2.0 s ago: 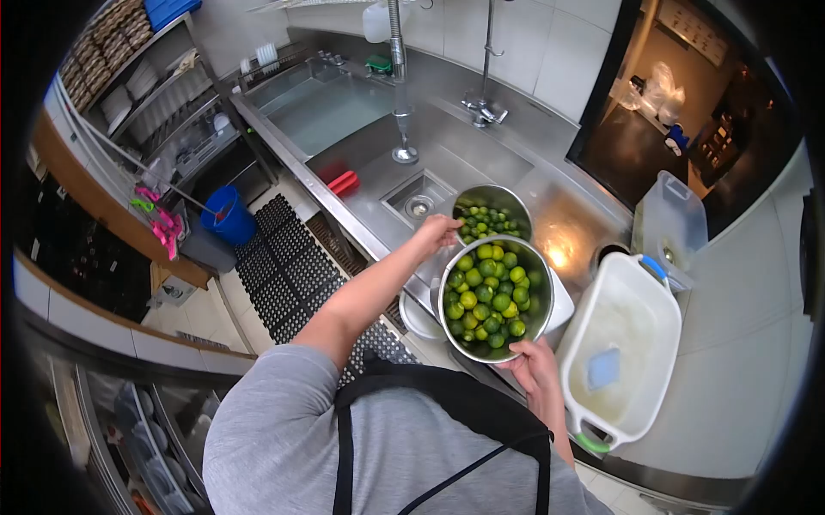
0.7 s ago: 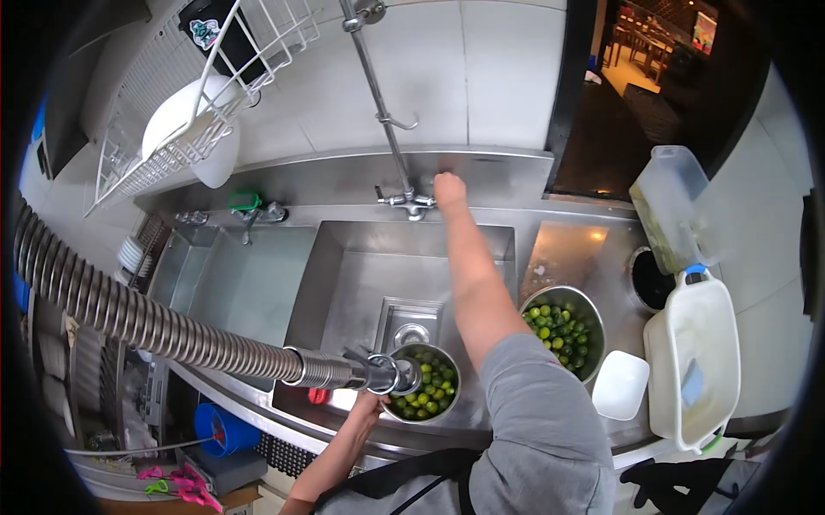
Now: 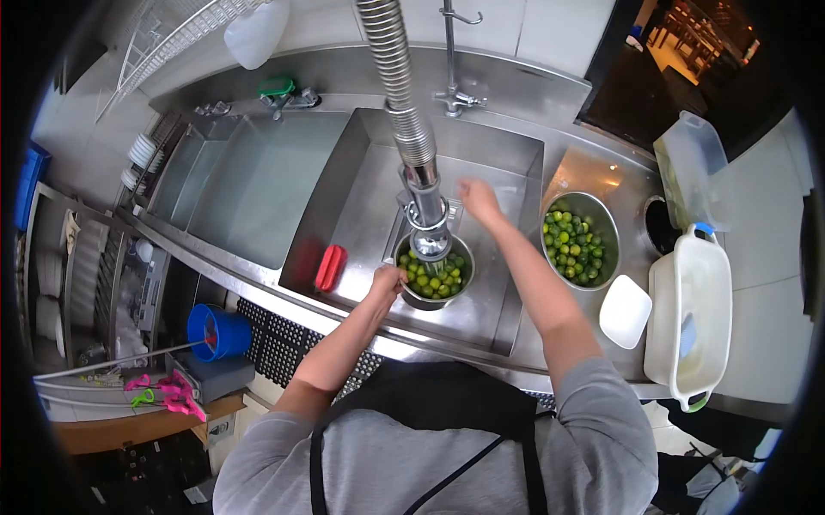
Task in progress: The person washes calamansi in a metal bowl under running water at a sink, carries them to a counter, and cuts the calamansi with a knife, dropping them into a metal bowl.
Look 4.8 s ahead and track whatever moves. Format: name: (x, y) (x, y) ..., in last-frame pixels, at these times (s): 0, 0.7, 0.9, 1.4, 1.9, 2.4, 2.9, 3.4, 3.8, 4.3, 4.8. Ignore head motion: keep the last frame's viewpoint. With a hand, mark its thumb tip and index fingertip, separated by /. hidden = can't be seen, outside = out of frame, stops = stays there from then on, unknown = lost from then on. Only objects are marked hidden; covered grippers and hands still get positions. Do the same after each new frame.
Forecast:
smaller metal pot of calamansi: (434, 273) (434, 265) (435, 270) (447, 275) (444, 257) (409, 273) (453, 266) (431, 253) (415, 264) (426, 283) (455, 296)
left hand: (406, 278)/(398, 273) (407, 271)/(399, 265) (408, 273)/(401, 267) (416, 280)/(408, 273) (414, 264)/(403, 257) (377, 282)/(371, 276) (420, 274)/(413, 266) (403, 268)/(396, 263) (385, 271)/(375, 264) (393, 288)/(385, 277) (417, 301)/(416, 289)
right hand: (463, 191)/(462, 183) (469, 158)/(469, 157) (436, 224)/(433, 231) (426, 243)/(424, 248) (426, 263)/(419, 257) (433, 251)/(430, 239) (429, 256)/(426, 244) (423, 255)/(419, 247) (424, 257)/(423, 243) (431, 252)/(429, 246) (518, 278)/(517, 281)

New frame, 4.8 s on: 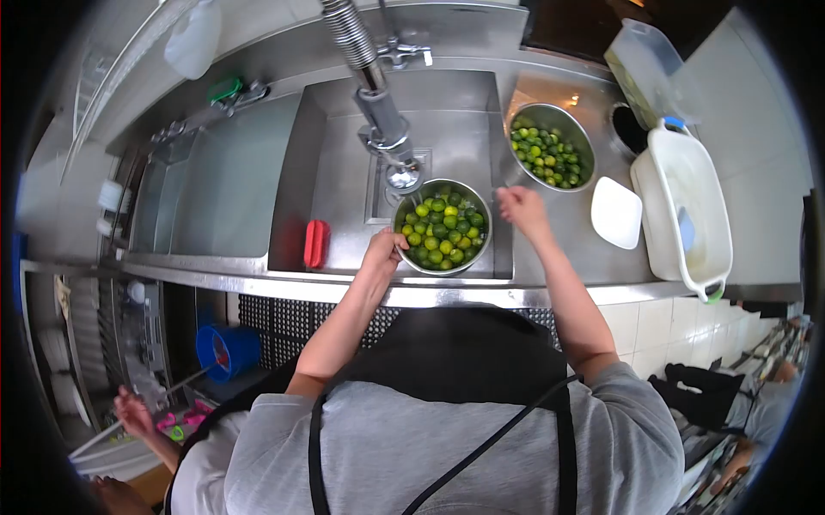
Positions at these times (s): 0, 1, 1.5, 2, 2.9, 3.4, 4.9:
smaller metal pot of calamansi: (442, 228) (526, 168) (551, 162) (553, 168) (521, 205) (563, 236) (578, 235)
larger metal pot: (550, 148) (550, 148) (550, 148) (550, 148) (550, 148) (550, 148) (424, 202)
left hand: (405, 242)/(402, 231) (524, 161)/(522, 159) (562, 172)/(565, 170) (595, 179)/(580, 177) (486, 200)/(481, 185) (545, 220)/(532, 225) (388, 221)/(382, 212)
right hand: (499, 194)/(499, 198) (505, 159)/(534, 139) (521, 159)/(548, 146) (531, 164)/(556, 155) (585, 235)/(584, 237) (605, 258)/(600, 255) (400, 190)/(398, 191)

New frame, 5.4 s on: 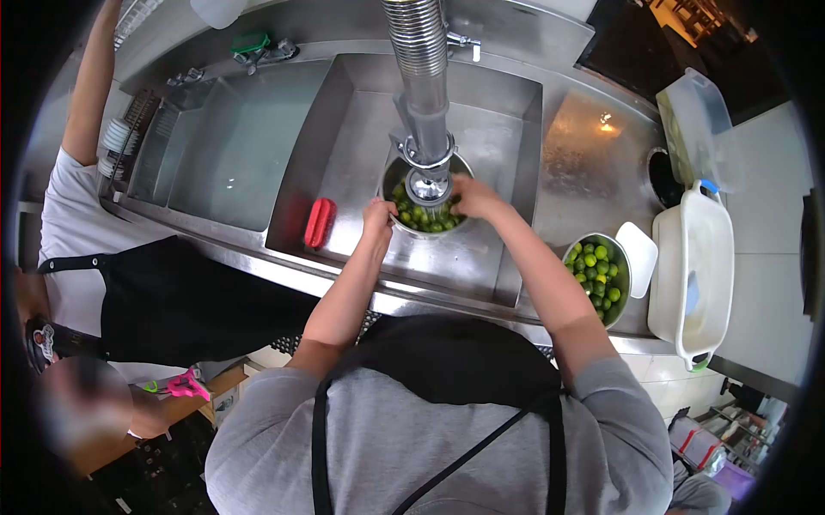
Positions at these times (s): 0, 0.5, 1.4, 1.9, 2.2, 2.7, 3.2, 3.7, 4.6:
larger metal pot: (428, 193) (458, 188) (398, 240) (391, 245) (400, 235) (447, 219) (530, 180) (572, 149) (587, 137)
left hand: (395, 209)/(385, 201) (419, 218)/(412, 212) (350, 259)/(346, 246) (351, 277)/(344, 267) (356, 253)/(349, 243) (411, 239)/(400, 229) (491, 206)/(479, 199) (542, 122)/(540, 123) (598, 137)/(597, 138)
right hand: (452, 235)/(439, 216) (507, 175)/(501, 156) (443, 165)/(442, 164) (418, 181)/(418, 180) (420, 166)/(416, 158) (450, 218)/(440, 212) (548, 170)/(549, 153) (544, 115)/(566, 106) (567, 113)/(587, 110)

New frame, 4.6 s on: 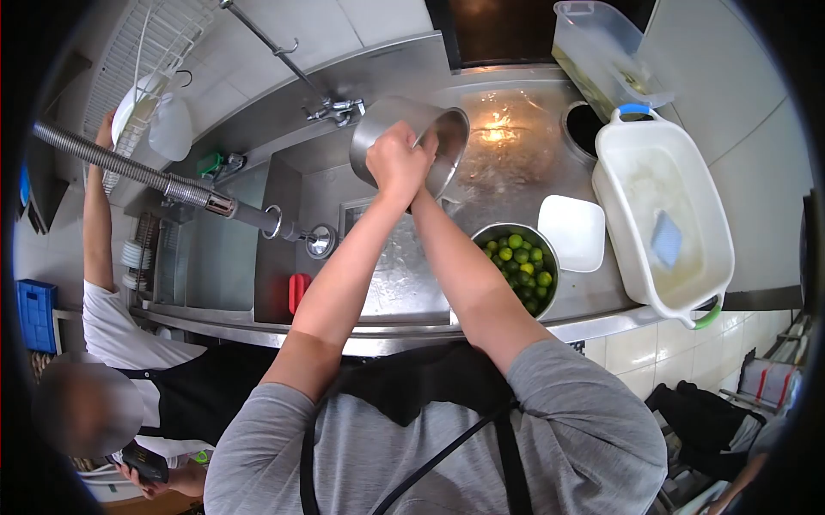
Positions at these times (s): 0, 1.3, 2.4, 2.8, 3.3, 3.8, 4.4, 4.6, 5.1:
larger metal pot: (410, 148) (446, 152) (453, 177) (501, 211) (507, 212) (511, 201) (517, 191) (525, 190) (517, 179)
left hand: (412, 143)/(407, 146) (461, 151)/(456, 152) (392, 166)/(379, 162) (467, 223)/(469, 226) (468, 223)/(469, 227) (473, 227)/(472, 234) (474, 207)/(470, 212) (481, 218)/(476, 224) (472, 184)/(470, 187)
right hand: (410, 132)/(433, 116) (440, 135)/(460, 128) (457, 160)/(469, 136) (502, 190)/(516, 165) (507, 267)/(509, 244) (519, 183)/(525, 161) (520, 274)/(523, 264) (512, 200)/(518, 181) (503, 261)/(501, 250)

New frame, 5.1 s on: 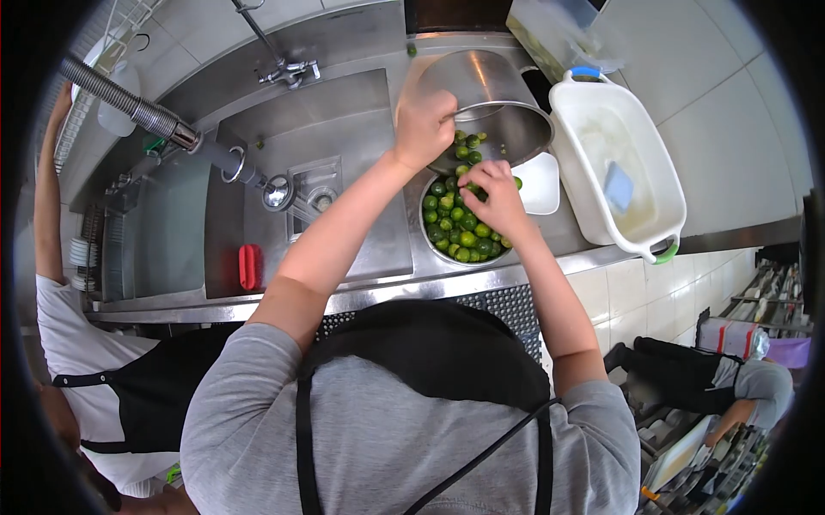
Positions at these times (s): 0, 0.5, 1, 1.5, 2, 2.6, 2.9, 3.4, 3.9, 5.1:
larger metal pot: (483, 113) (471, 115) (462, 106) (446, 122) (457, 122) stops
small green calamansi: (411, 49) (411, 49) (411, 49) (411, 49) (411, 49) (411, 49) (411, 49) (427, 55) (466, 35) hidden
small green calamansi: hidden hidden hidden (482, 65) (480, 68) (479, 70) (419, 44) (445, 45) (474, 47) hidden
small green calamansi: (517, 183) (517, 183) (517, 183) (522, 164) (465, 65) hidden hidden hidden hidden hidden
left hand: (443, 114)/(442, 115) (417, 99)/(407, 98) (409, 95)/(401, 94) (402, 112)/(393, 111) (324, 111)/(321, 115) (262, 133)/(259, 137) (261, 150)/(250, 145) (260, 155)/(254, 155) (265, 154)/(267, 143) (362, 145)/(374, 138)
right hand: (469, 194)/(468, 183) (501, 175)/(498, 162) (513, 163)/(513, 160) (524, 168)/(519, 158) (456, 68)/(460, 64) (478, 68)/(474, 64) (421, 46)/(410, 43) (423, 57)/(419, 55) (457, 40)/(456, 36) (463, 129)/(455, 127)

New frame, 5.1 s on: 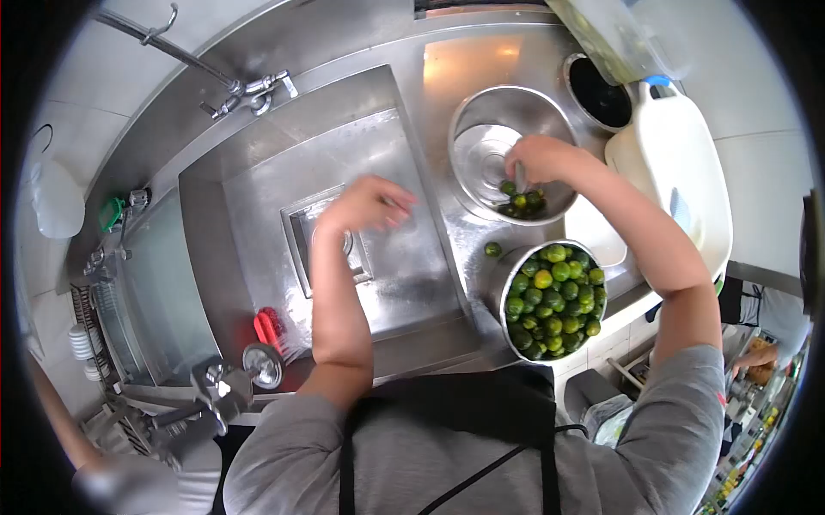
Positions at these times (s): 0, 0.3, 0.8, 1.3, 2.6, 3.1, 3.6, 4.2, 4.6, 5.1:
larger metal pot: (513, 154) (513, 154) (513, 154) (513, 154) (513, 154) (513, 154) (511, 143) (363, 258) (327, 281) (342, 284)
small green calamansi: (492, 250) (496, 231) hidden hidden hidden hidden hidden hidden hidden hidden
left hand: (398, 218)/(411, 201) (506, 256)/(512, 241) (561, 327)/(569, 300) (583, 353)/(576, 286) (578, 344)/(572, 274) (575, 323)/(556, 258) (501, 249)/(439, 204) (349, 323)/(324, 300) (310, 347)/(295, 352) (301, 330)/(298, 331)
right hand: (532, 175)/(519, 169) (526, 203)/(513, 199) (556, 186)/(542, 170) (587, 343)/(577, 322) (599, 260)/(586, 234) (604, 222)/(592, 211) (588, 167)/(581, 141) (384, 272)/(365, 267) (340, 292)/(308, 275) (360, 291)/(355, 286)

